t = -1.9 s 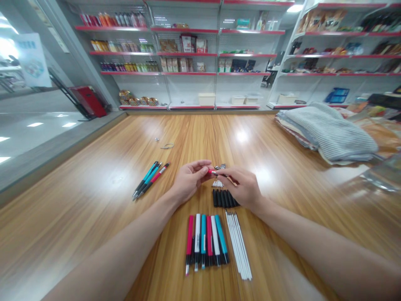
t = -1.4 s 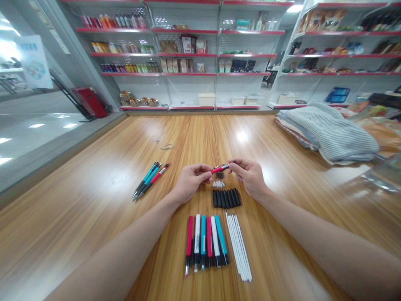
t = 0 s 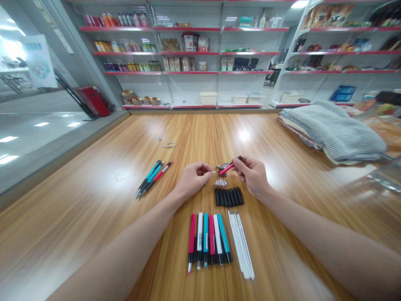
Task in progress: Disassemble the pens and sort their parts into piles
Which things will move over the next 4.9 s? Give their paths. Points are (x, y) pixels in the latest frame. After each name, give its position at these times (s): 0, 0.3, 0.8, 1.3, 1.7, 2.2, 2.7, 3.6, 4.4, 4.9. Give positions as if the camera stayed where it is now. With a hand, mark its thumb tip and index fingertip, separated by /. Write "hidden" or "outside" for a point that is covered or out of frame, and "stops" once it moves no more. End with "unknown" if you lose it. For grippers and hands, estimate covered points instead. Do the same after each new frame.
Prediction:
red pen barrel with black end: (230, 166) (235, 171) (234, 172) (233, 173) (233, 172) (233, 173) (233, 173) (229, 175) (220, 171) (181, 228)
small white plastic pen part: (214, 172) (214, 176) (214, 182) (214, 182) (215, 182) (215, 182) (215, 182) (215, 181) (214, 182) hidden
left hand: (213, 174)/(213, 174) (209, 181)/(211, 183) (212, 183)/(214, 184) (212, 184)/(216, 180) (213, 183)/(216, 179) (212, 183)/(216, 180) (213, 184)/(216, 181) (215, 184)/(216, 182) (218, 174)/(216, 172) (184, 217)/(182, 215)
right hand: (236, 161)/(233, 164) (237, 161)/(237, 167) (234, 163)/(235, 170) (234, 163)/(235, 170) (233, 163)/(234, 170) (233, 164)/(235, 170) (233, 163)/(234, 171) (229, 166)/(230, 172) (229, 169)/(228, 170) (235, 163)/(232, 168)

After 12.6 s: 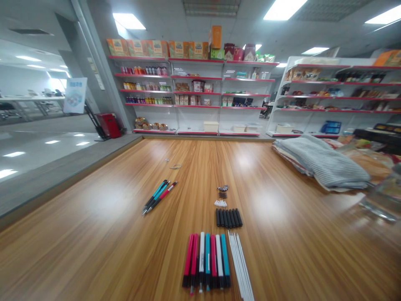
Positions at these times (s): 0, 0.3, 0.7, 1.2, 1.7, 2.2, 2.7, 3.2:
red pen with black grip: (162, 196) (162, 196) (162, 196) (174, 189) (200, 192) (209, 189) (214, 188) (214, 186)

